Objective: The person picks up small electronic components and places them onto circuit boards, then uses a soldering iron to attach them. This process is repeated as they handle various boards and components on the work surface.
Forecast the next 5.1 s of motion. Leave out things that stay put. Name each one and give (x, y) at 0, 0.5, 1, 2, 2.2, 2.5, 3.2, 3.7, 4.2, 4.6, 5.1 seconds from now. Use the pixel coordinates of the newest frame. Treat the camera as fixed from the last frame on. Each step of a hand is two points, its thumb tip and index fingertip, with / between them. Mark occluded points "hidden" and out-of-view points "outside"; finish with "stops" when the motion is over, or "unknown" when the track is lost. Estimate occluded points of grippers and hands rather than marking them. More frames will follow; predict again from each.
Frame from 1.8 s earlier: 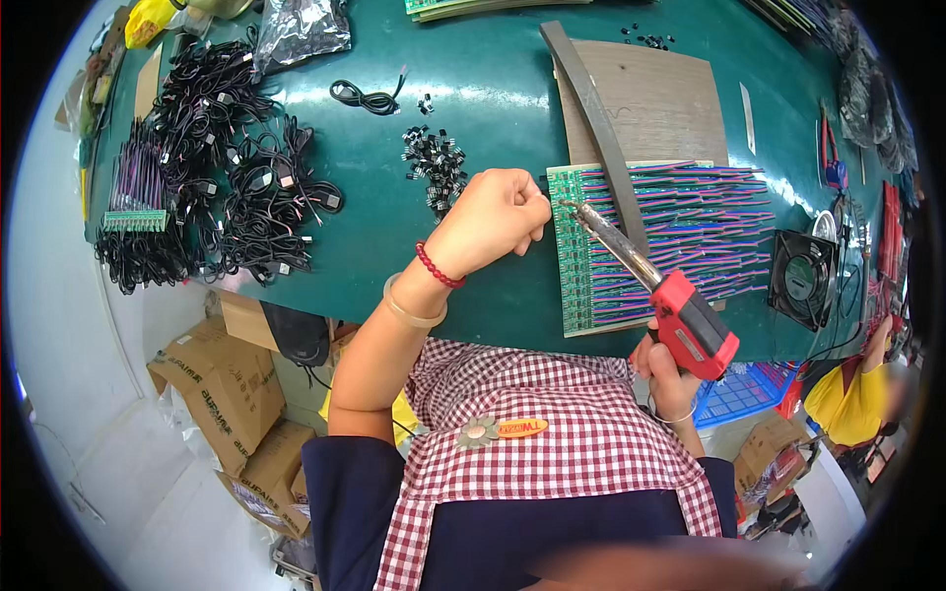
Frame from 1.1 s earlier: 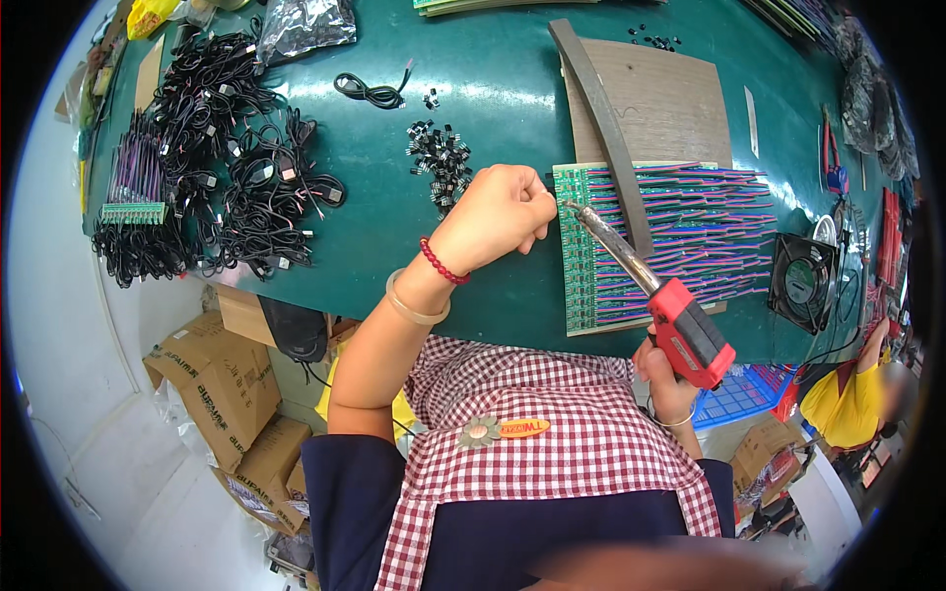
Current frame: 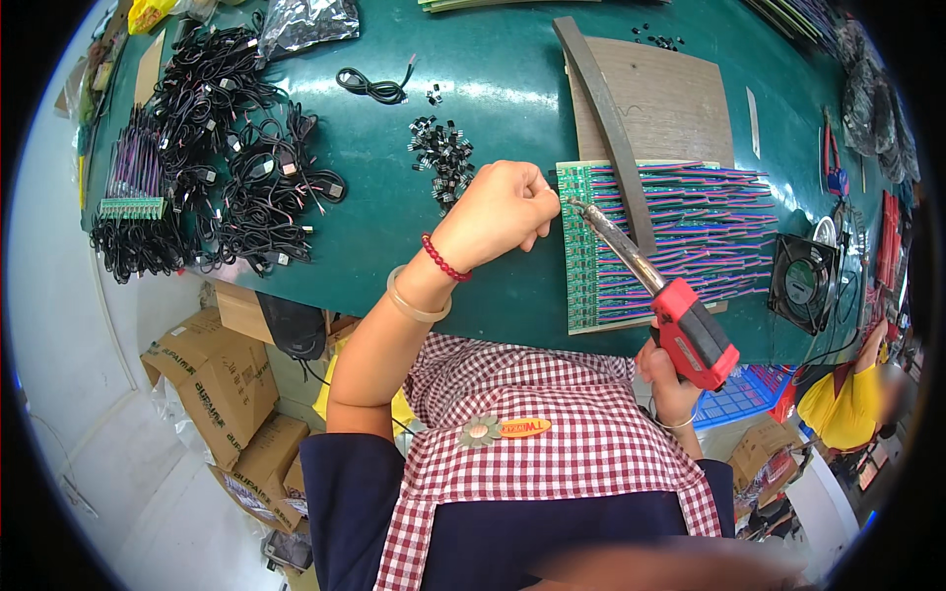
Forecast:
red soldering gun: (684, 318) (688, 317) (687, 320) (689, 320) (719, 313) (801, 334) (848, 375) (712, 255) (643, 254) (643, 260) (695, 300)
small black electronic component: hidden hidden hidden hidden hidden hidden hidden (546, 244) (599, 306) (601, 304) (553, 216)
right hand: (649, 351)/(656, 321) (649, 351)/(657, 324) (648, 353)/(656, 326) (653, 352)/(661, 321) (692, 350)/(683, 312) (775, 358)/(766, 322) (829, 368)/(836, 346) (648, 312)/(666, 266) (600, 310)/(616, 281) (607, 309)/(620, 284) (661, 339)/(663, 305)

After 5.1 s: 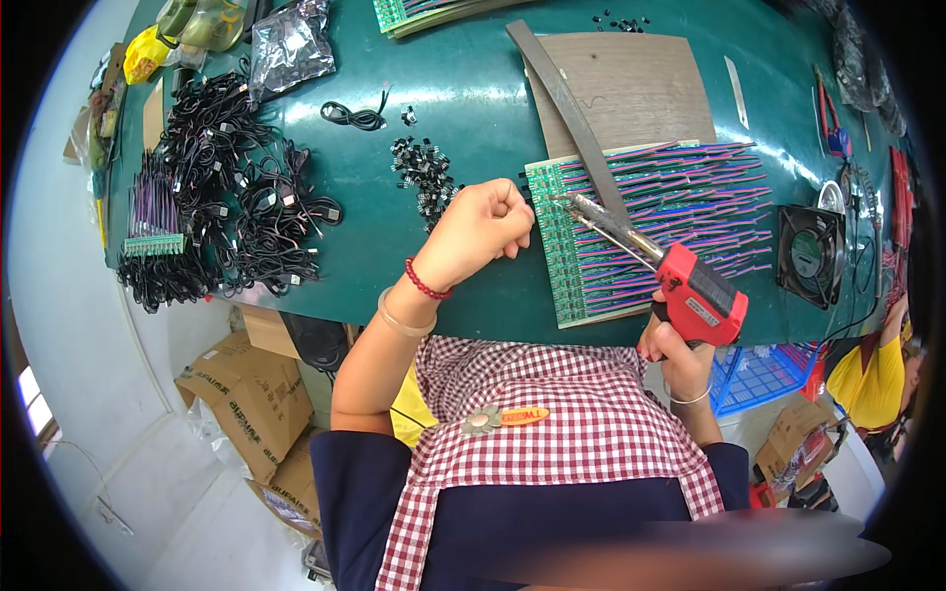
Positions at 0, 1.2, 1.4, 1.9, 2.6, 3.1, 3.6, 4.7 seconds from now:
red soldering gun: (689, 284) (673, 290) (673, 293) (677, 291) (688, 301) (706, 296) (718, 288) (639, 262)
left hand: (529, 214)/(523, 223) (533, 210)/(523, 220) (533, 210)/(523, 220) (533, 213)/(522, 224) (534, 210)/(524, 220) (496, 200)/(482, 199) (466, 193)/(455, 192) (568, 309)/(564, 301)
right hand: (657, 326)/(657, 291) (643, 331)/(645, 311) (641, 337)/(644, 322) (648, 331)/(648, 303) (653, 339)/(657, 303) (668, 334)/(672, 297) (678, 329)/(679, 288) (593, 305)/(590, 301)

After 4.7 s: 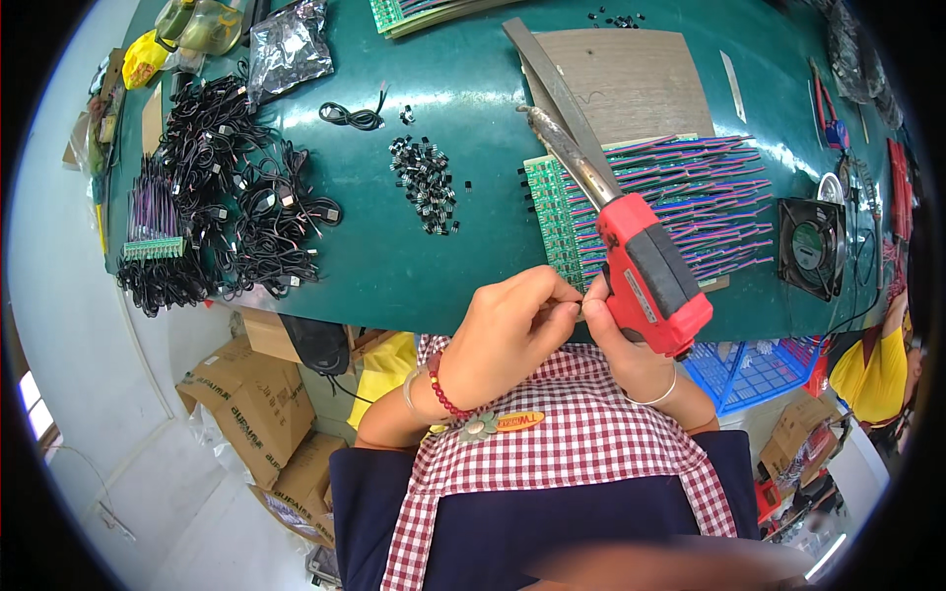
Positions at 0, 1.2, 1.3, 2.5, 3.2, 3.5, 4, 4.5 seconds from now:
red soldering gun: (640, 256) (673, 297) (673, 297) (673, 308) (674, 305) (683, 305) stops
small black electronic component: (581, 304) (536, 221) stops
left hand: (569, 305)/(565, 298) (535, 222)/(525, 230) stops
right hand: (594, 301)/(591, 297) (643, 340)/(647, 317) (643, 340)/(647, 318) (640, 348)/(644, 328) (644, 346)/(650, 311) (648, 346)/(656, 312) stops

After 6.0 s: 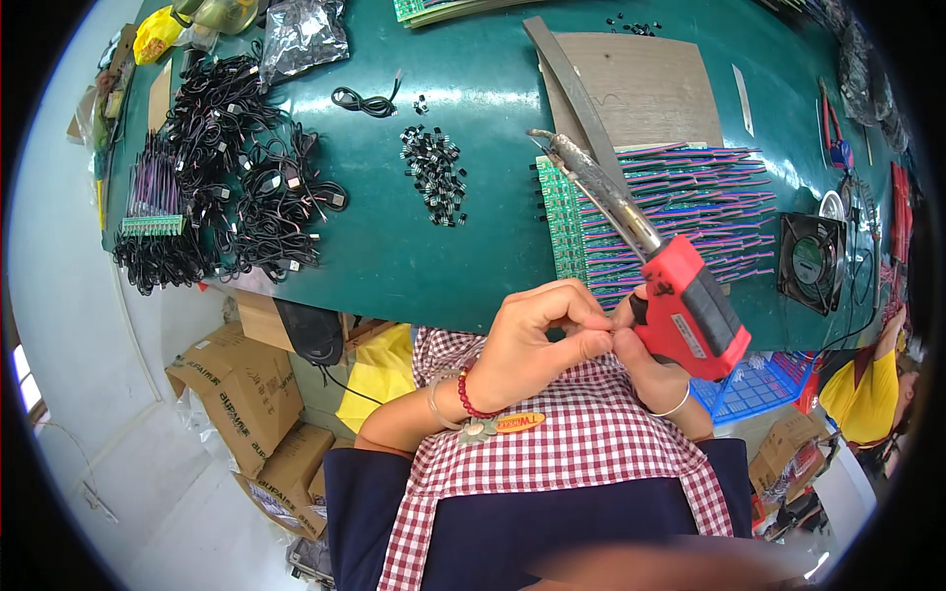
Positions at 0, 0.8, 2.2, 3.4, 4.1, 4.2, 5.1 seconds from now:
red soldering gun: (681, 290) (681, 278) (676, 316) (678, 323) (711, 321) (745, 324) (847, 349)
small black electronic component: (612, 332) (576, 286) hidden hidden (553, 224) hidden hidden
left hand: (603, 340)/(599, 329) (566, 283)/(564, 285) unknown
right hand: (614, 340)/(636, 284) (624, 325)/(630, 302) (640, 355)/(642, 344) (642, 359)/(644, 348) (675, 351)/(684, 318) (706, 351)/(713, 313) (827, 346)/(832, 330)

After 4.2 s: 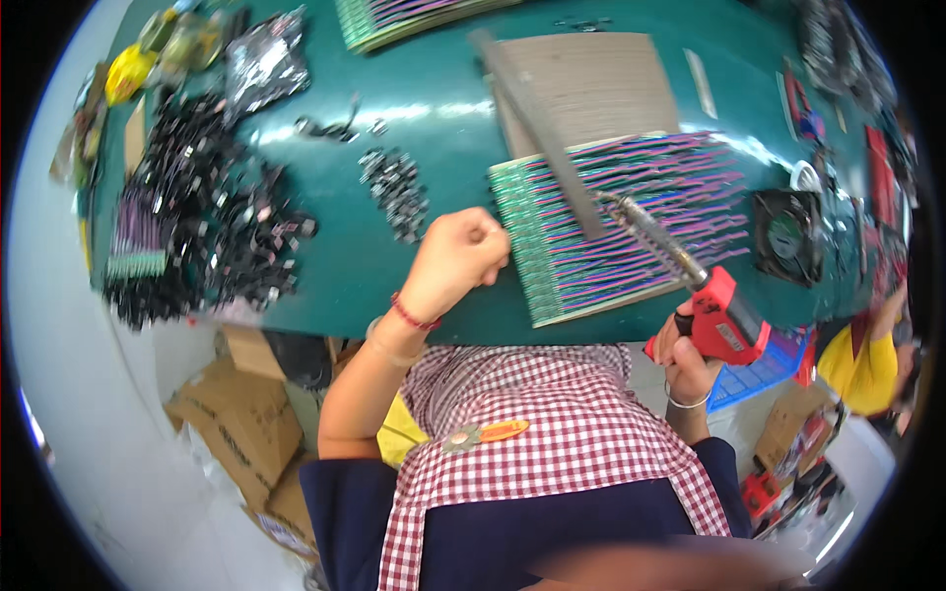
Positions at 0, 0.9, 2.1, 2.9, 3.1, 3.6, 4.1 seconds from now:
red soldering gun: (718, 306) (832, 314) (679, 248) (548, 264) (550, 253) (511, 267) (625, 252)
small black electronic component: hidden hidden hidden (523, 319) (528, 304) (495, 311) hidden
left hand: (503, 238)/(498, 247) (412, 236)/(399, 217) (414, 231)/(409, 232) (511, 305)/(502, 295) (517, 300)/(511, 296) (496, 309)/(490, 311) (478, 270)/(473, 282)
right hand: (680, 338)/(684, 299) (810, 314)/(813, 298) (650, 300)/(638, 272) (537, 341)/(547, 275) (544, 323)/(550, 262) (523, 328)/(533, 264) (603, 315)/(596, 296)

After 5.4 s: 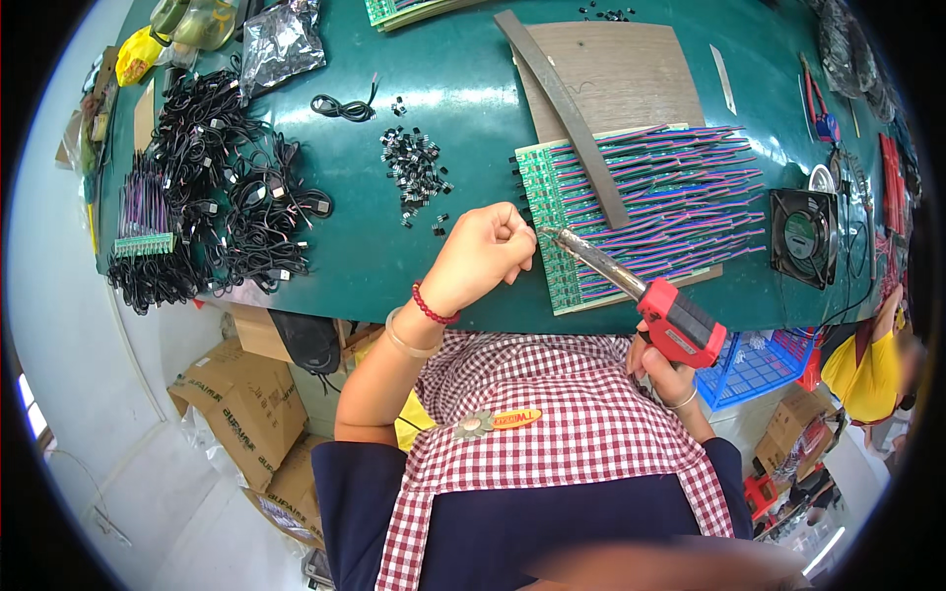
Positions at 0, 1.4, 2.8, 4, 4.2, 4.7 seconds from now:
red soldering gun: (670, 313) (668, 322) (683, 319) (694, 281) (634, 262) (608, 280)
small black electronic component: hidden hidden hidden (515, 251) (564, 294) (568, 325)
left hand: (533, 235)/(524, 243) (534, 234)/(524, 244) (530, 237)/(521, 242) (505, 247)/(501, 235) (557, 282)/(553, 270) (556, 332)/(555, 322)
right hand: (644, 353)/(640, 321) (644, 359)/(637, 334) (652, 357)/(648, 313) (631, 326)/(643, 277) (573, 319)/(587, 284) (576, 329)/(585, 289)

